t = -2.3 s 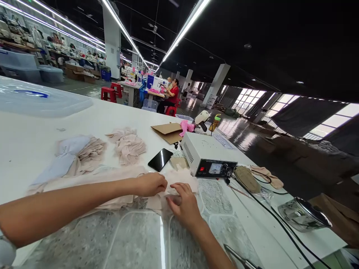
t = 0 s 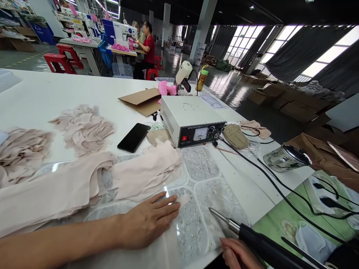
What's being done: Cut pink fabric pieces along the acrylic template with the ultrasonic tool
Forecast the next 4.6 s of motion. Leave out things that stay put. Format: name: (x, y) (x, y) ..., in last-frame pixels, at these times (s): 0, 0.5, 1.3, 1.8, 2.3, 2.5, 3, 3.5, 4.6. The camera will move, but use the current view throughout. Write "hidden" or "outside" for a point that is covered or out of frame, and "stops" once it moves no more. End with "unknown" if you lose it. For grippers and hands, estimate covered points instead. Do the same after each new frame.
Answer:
black ultrasonic cutting tool with metal tip: (270, 251) (270, 251) (260, 222) (254, 217) (253, 217) (253, 215) (249, 212) (241, 213) (245, 222)

